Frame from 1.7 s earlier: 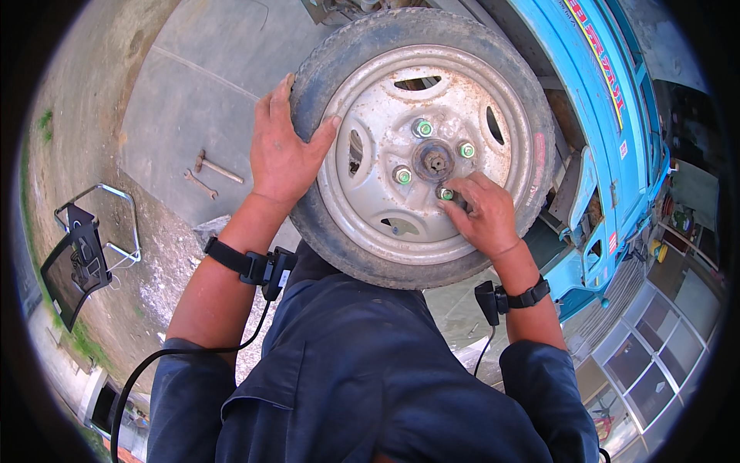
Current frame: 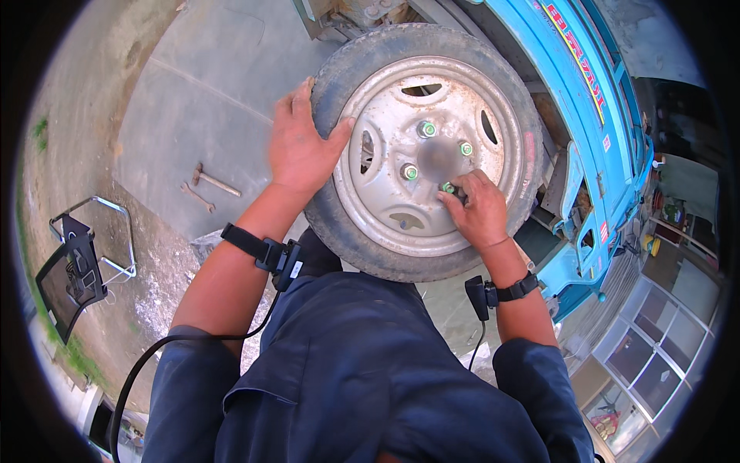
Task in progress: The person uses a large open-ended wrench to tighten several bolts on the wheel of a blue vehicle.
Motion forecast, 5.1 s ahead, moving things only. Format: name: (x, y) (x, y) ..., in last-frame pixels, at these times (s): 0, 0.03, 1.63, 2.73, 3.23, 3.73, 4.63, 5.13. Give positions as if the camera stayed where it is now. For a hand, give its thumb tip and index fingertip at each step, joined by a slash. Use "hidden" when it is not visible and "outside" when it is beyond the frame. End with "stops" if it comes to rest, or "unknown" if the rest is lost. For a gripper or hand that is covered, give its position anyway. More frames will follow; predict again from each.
large rusty combination wrench: hidden hidden hidden (252, 266) (252, 266) (252, 266) (251, 265) (252, 289)
left hand: (349, 122)/(309, 79) (351, 121)/(311, 79) (268, 329)/(263, 323) (261, 286)/(257, 285) (256, 284)/(252, 287) (261, 285)/(257, 286) (258, 279)/(263, 277) (264, 307)/(270, 304)
right hand: (443, 196)/(455, 185) (444, 195)/(456, 184) (280, 320)/(275, 309) (312, 300)/(312, 292) (315, 289)/(315, 282) (313, 289)/(312, 283) (315, 288)/(315, 282) (292, 299)/(292, 293)

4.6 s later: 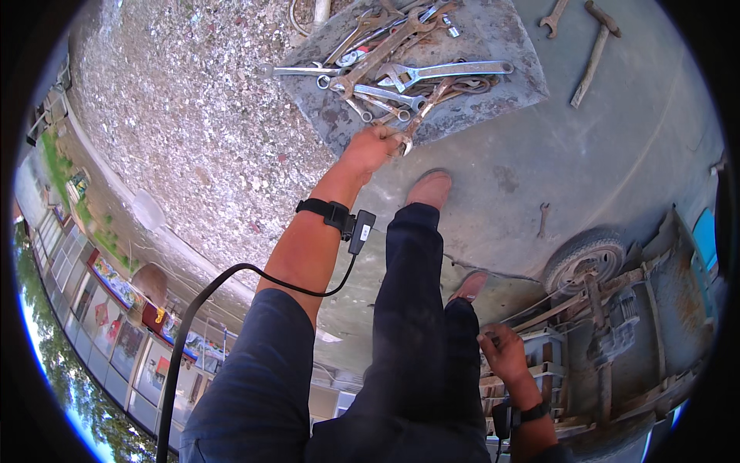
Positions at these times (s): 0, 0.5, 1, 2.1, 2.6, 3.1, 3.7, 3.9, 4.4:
large rusty combination wrench: (423, 112) (417, 186) (496, 402) (567, 451) (570, 440) (570, 438) (573, 436) (576, 433) (582, 435)
left hand: (400, 140)/(400, 140) (381, 230)/(387, 230) (392, 416)/(398, 402) outside/(549, 460) (552, 456)/(552, 448) (552, 454)/(551, 447) (559, 455)/(558, 448) (563, 452)/(563, 445) (575, 452)/(574, 444)
right hand: (479, 340)/(485, 332) (477, 351)/(484, 341) (551, 404)/(558, 362) (533, 461)/(539, 449) (529, 456)/(535, 445) (533, 451)/(536, 439) (548, 437)/(548, 418) stops

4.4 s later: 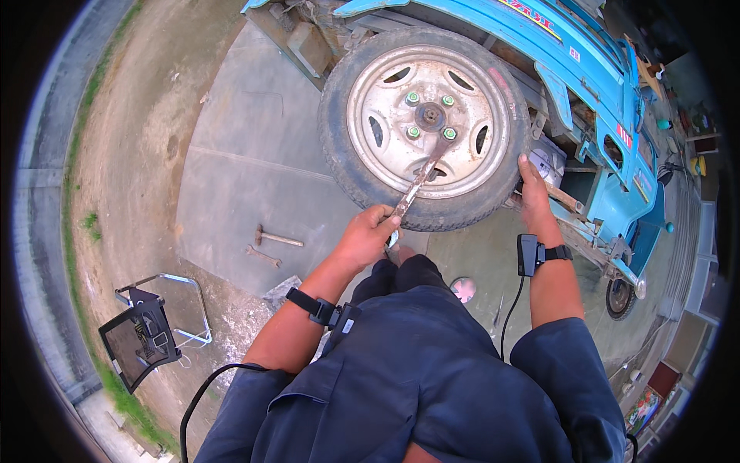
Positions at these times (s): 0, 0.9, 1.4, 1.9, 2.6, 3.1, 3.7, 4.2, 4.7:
large rusty combination wrench: (417, 185) (448, 173) (394, 182) (366, 179) (360, 188) (364, 192) (357, 190) (352, 198) (351, 193)
left hand: (397, 218)/(398, 220) (396, 220)/(398, 216) (326, 186)/(286, 137) (289, 179)/(263, 132) (263, 179)/(251, 150) (267, 184)/(252, 154) (282, 181)/(255, 156) (279, 179)/(249, 160) (278, 175)/(248, 158)
right hand: (524, 156)/(518, 158) (532, 136)/(519, 139) (517, 210)/(494, 179) (469, 220)/(463, 191) (466, 226)/(447, 238) (459, 247)/(447, 240) (459, 226)/(443, 232) (469, 217)/(443, 240) (453, 221)/(442, 235)

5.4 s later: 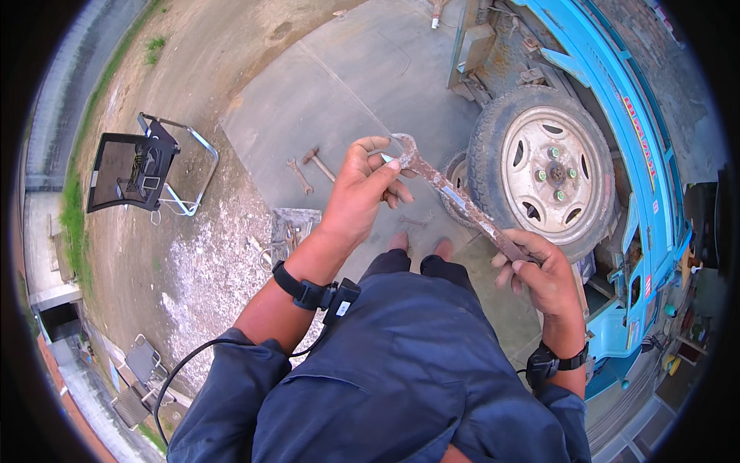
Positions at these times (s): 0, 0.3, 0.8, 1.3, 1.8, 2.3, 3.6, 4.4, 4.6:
large rusty combination wrench: (460, 203) (415, 252) (375, 307) (322, 320) (312, 294) (317, 282) (283, 277) hidden hidden
shiny silver combination wrench: hidden hidden (305, 265) (305, 265) (305, 265) (305, 265) (291, 297) (420, 307) (460, 255)
left hand: (395, 164)/(389, 144) (355, 238)/(353, 224) (374, 330)/(379, 330) (327, 327)/(341, 332) (318, 310)/(318, 311) (314, 300)/(314, 300) (287, 293)/(292, 295) (369, 329)/(377, 317) (430, 279)/(424, 275)
right hand: (518, 267)/(503, 237) (470, 282)/(447, 260) (390, 319)/(384, 316) (331, 339)/(335, 331) (337, 338)/(342, 326) (354, 340)/(361, 334) (332, 323)/(338, 317) (468, 287)/(464, 282) (512, 259)/(511, 243)

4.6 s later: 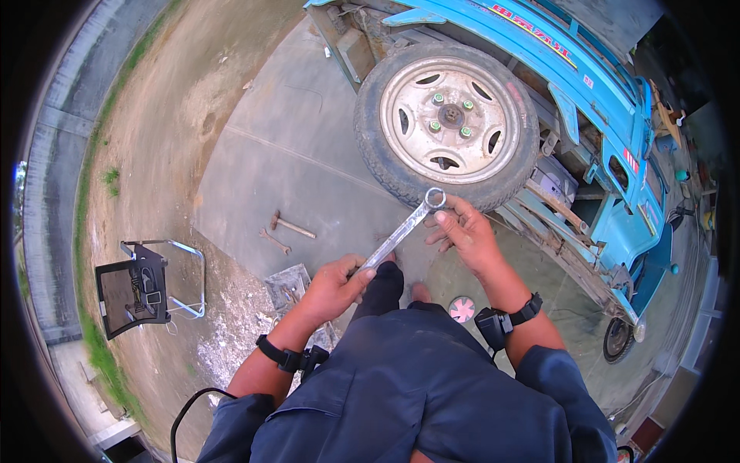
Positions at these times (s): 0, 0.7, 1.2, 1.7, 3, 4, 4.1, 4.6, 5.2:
shiny silver combination wrench: (395, 238) (400, 162) (403, 162) (397, 163) (416, 166) (422, 144) (423, 146) (424, 145) (429, 181)
green lug nut: (435, 126) (435, 126) (435, 128) (433, 129) (460, 134) (473, 126) stops
left hand: (371, 272)/(368, 271) (385, 177)/(370, 186) (386, 179)/(371, 189) (382, 182)/(366, 183) (396, 179)/(384, 172) (397, 146)/(390, 138) (399, 153)/(391, 146) (406, 164)/(393, 163) (425, 202)/(417, 208)
right hand: (440, 214)/(438, 202) (521, 184)/(521, 180) (523, 172)/(526, 171) (514, 160)/(540, 152) (508, 158)/(539, 149) (507, 165)/(537, 157) (508, 163)/(537, 155) (507, 164)/(538, 157) (521, 148)/(538, 150)

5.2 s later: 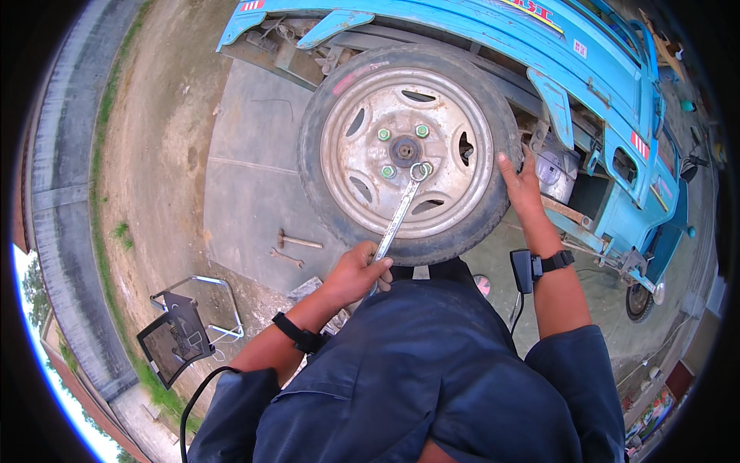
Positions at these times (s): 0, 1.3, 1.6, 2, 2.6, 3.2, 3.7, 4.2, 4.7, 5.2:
shiny silver combination wrench: (395, 225) (378, 201) (411, 234) (459, 244) (487, 180) (481, 189) (450, 218) (495, 181) (489, 180) (449, 213)
green lug nut: (425, 169) (424, 170) (423, 171) (423, 171) (423, 171) (431, 164) (438, 159) (439, 160) (439, 160) (444, 156)
left hand: (390, 260)/(384, 262) (361, 224)/(355, 233) (384, 256)/(378, 257) (353, 200)/(337, 183) (326, 170)/(297, 167) (330, 180)/(300, 177) (341, 194)/(312, 189) (340, 193)/(308, 193) (340, 193)/(307, 193) (346, 201)/(314, 201)
right hand: (501, 157)/(526, 147) (499, 153)/(516, 142) (484, 181)/(515, 148) (487, 264)/(495, 252) (516, 199)/(522, 195) (504, 210)/(516, 213) (455, 246)/(446, 256) (523, 201)/(526, 216) (517, 194)/(522, 210) (447, 239)/(439, 251)

